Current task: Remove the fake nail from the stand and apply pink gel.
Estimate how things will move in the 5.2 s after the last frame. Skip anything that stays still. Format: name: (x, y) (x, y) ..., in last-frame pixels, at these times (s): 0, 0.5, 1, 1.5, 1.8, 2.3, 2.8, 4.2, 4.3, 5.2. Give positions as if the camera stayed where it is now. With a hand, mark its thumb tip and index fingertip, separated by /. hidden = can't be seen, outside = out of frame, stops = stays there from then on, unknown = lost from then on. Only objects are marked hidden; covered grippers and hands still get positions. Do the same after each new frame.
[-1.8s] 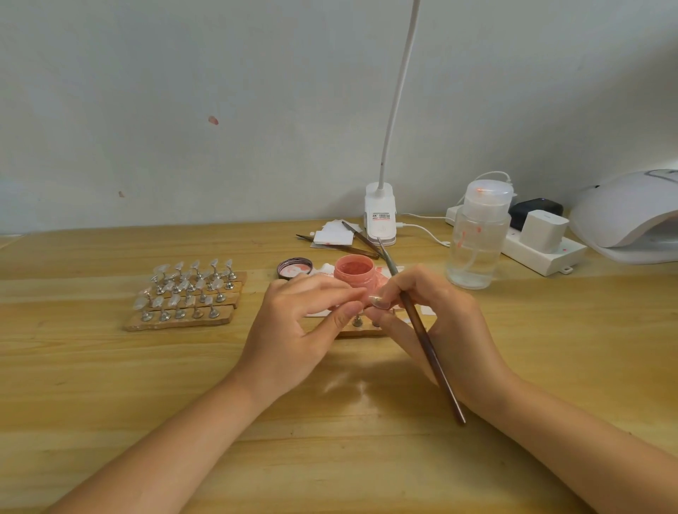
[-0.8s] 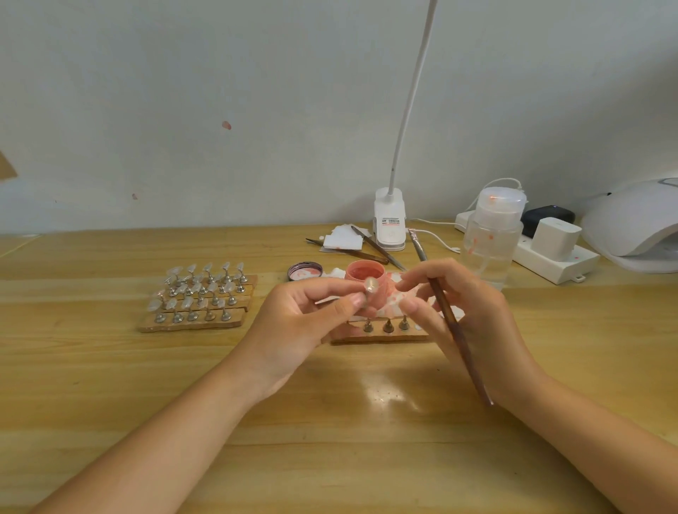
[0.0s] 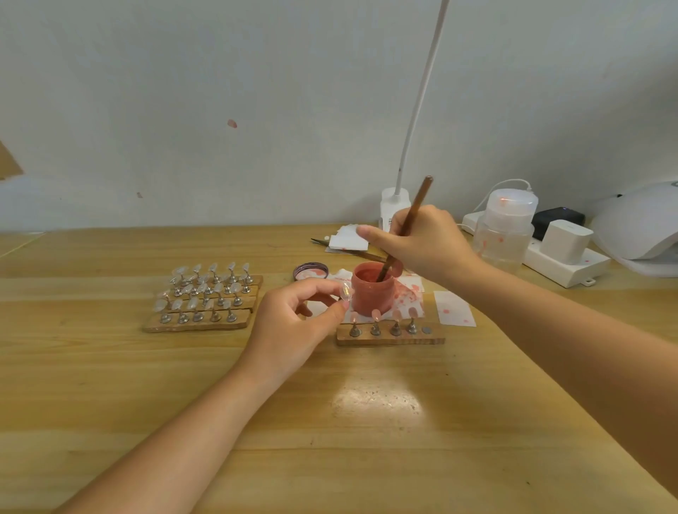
brown-handled nail brush: (406, 229) (426, 219) (451, 227) (497, 287) (476, 339) (465, 343) (470, 340) (472, 341) (479, 345) (475, 350)
fake nail on a metal holder: (345, 293) (347, 293) (349, 296) (353, 296) (357, 298) (359, 304) (358, 306) (360, 308) stops
left hand: (348, 299)/(356, 293) (349, 303)/(358, 295) (350, 305)/(359, 297) (352, 304)/(361, 297) (359, 308)/(365, 298) (359, 307)/(368, 302) (359, 311)/(367, 298) (363, 311)/(368, 294) (365, 311)/(367, 292) (362, 312)/(373, 296)
right hand: (355, 221)/(391, 251) (390, 191)/(402, 232) (421, 192)/(428, 237) (474, 243)/(421, 256) (421, 284)/(384, 313) (394, 292)/(374, 315) (416, 281)/(381, 306) (421, 284)/(384, 317) (420, 282)/(386, 325) (417, 289)/(380, 315)

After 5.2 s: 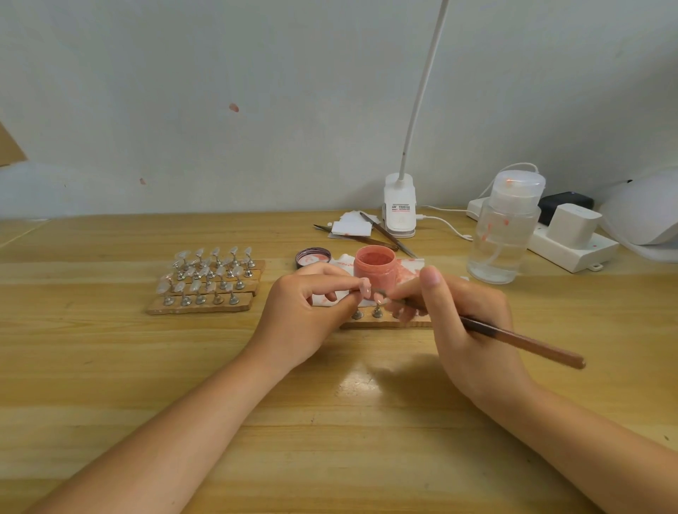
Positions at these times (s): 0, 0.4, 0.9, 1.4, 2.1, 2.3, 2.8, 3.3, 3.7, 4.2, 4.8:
brown-handled nail brush: (477, 326) (465, 327) (455, 330) (463, 334) (478, 326) (468, 325) (474, 319) (487, 317) (475, 335) (462, 326) (463, 330)
left hand: (364, 293)/(374, 276) (360, 296)/(376, 278) (358, 297)/(373, 274) (359, 294)/(379, 277) (364, 292)/(379, 278) (364, 293)/(378, 277) (367, 290)/(377, 273) (366, 290)/(368, 281) (364, 292)/(363, 291) stops
right hand: (419, 266)/(381, 293) (411, 270)/(376, 297) (403, 275)/(375, 299) (412, 274)/(379, 299) (424, 270)/(381, 301) (416, 266)/(381, 292) (421, 259)/(385, 289) (445, 257)/(399, 287) (416, 277)/(378, 308) (414, 271)/(378, 295) (408, 274)/(375, 300)

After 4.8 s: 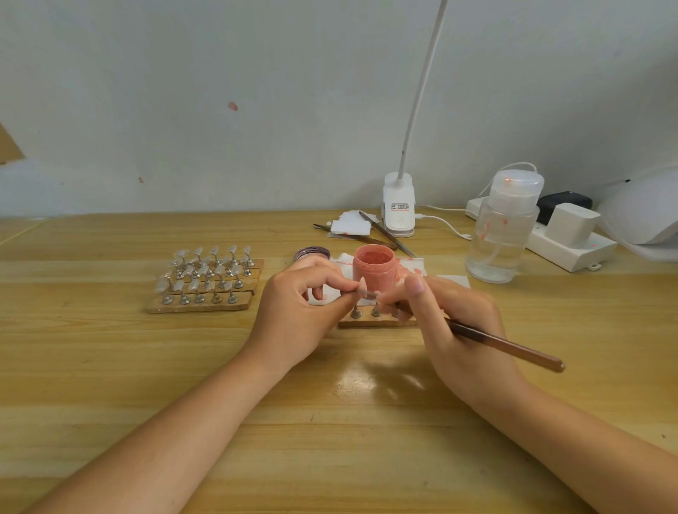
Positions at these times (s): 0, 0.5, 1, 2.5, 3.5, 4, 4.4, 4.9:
brown-handled nail brush: (463, 330) (473, 322) (478, 321) (463, 327) (476, 333) (483, 321) (490, 321) (480, 314)
left hand: (362, 293)/(363, 291) (359, 288)/(358, 289) (366, 283)/(357, 287) (361, 290)/(374, 273) stops
right hand: (408, 273)/(374, 299) (415, 261)/(381, 291) (418, 266)/(381, 311) (417, 271)/(379, 296) (432, 268)/(385, 298) (433, 268)/(388, 305) (442, 264)/(392, 303) (430, 258)/(387, 296)

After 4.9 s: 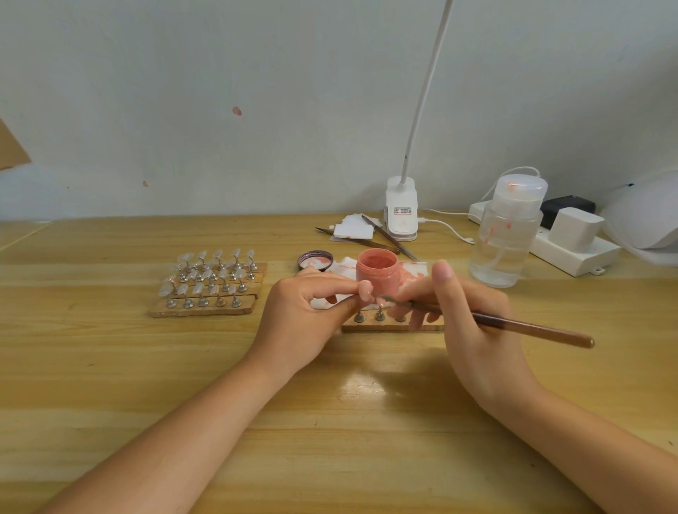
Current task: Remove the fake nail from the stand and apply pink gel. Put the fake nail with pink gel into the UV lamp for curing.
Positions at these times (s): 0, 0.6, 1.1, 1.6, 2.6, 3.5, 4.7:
brown-handled nail brush: (484, 319) (431, 316) (442, 310) (487, 308) (461, 326) stops
fake nail on a metal holder: (366, 290) (373, 299) (389, 289) (435, 307) (433, 305) (517, 283) outside
wooden strip with fake nails: (395, 324) (395, 324) (395, 324) (395, 324) (395, 324) (484, 300) outside
left hand: (374, 295)/(379, 279) (373, 304)/(384, 290) (394, 311)/(391, 276) (382, 326)/(372, 291) (378, 325)/(368, 297) (460, 315)/(431, 268) outside
right hand: (434, 263)/(390, 301) (364, 317)/(385, 282) (380, 296)/(399, 275) (434, 308)/(436, 285) (457, 292)/(425, 279) (524, 303)/(510, 292) outside

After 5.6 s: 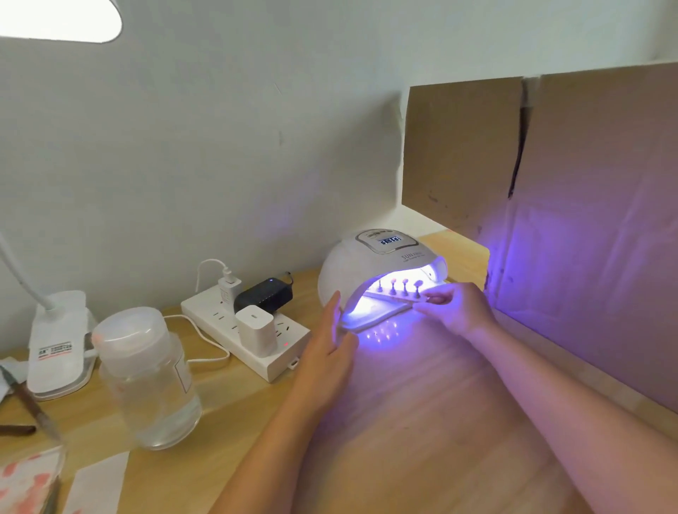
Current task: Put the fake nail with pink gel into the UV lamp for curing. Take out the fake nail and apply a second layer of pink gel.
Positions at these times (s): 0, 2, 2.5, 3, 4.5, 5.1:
brown-handled nail brush: (52, 501) (52, 501) (52, 501) (52, 501) outside outside
wooden strip with fake nails: (394, 296) hidden (386, 284) (386, 284) hidden hidden
right hand: (413, 304)/(418, 293) (388, 235)/(381, 214) unknown

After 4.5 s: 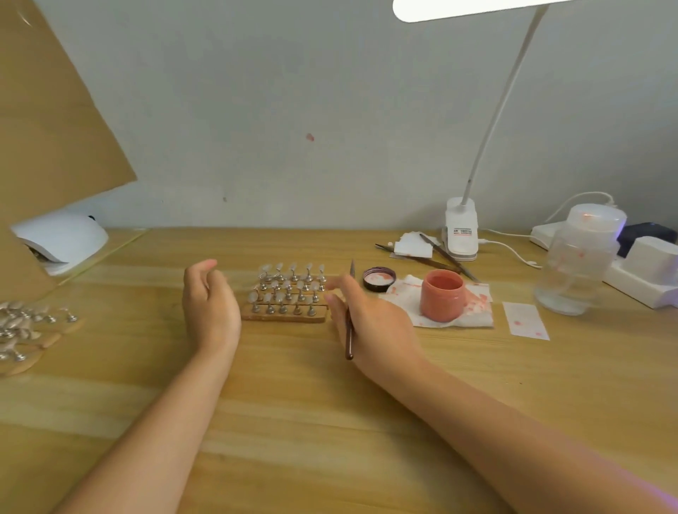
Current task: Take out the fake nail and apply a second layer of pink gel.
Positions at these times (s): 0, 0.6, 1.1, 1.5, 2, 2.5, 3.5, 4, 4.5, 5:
brown-handled nail brush: (351, 311) (340, 305) (354, 300) (391, 325) (523, 345) (566, 324) (466, 248) (521, 241) (554, 247) (619, 325)
wooden strip with fake nails: (284, 315) (286, 314) (298, 331) (329, 344) (452, 357) (456, 346) stops
left hand: (208, 278)/(214, 259) (208, 278)/(217, 258) (226, 277)/(238, 264) (253, 276)/(272, 270) (422, 359)/(409, 319) (430, 348)/(426, 334) (431, 340)/(432, 333) (428, 340)/(429, 337) (428, 341)/(431, 340) (498, 365)/(480, 300)
right hand: (323, 292)/(323, 279) (314, 320)/(322, 301) (321, 327)/(339, 304) (352, 346)/(390, 334) (478, 366)/(528, 363) (531, 311)/(530, 321) (424, 254)/(457, 264) (483, 233)/(506, 249) (513, 224)/(529, 250) (591, 271)/(543, 286)

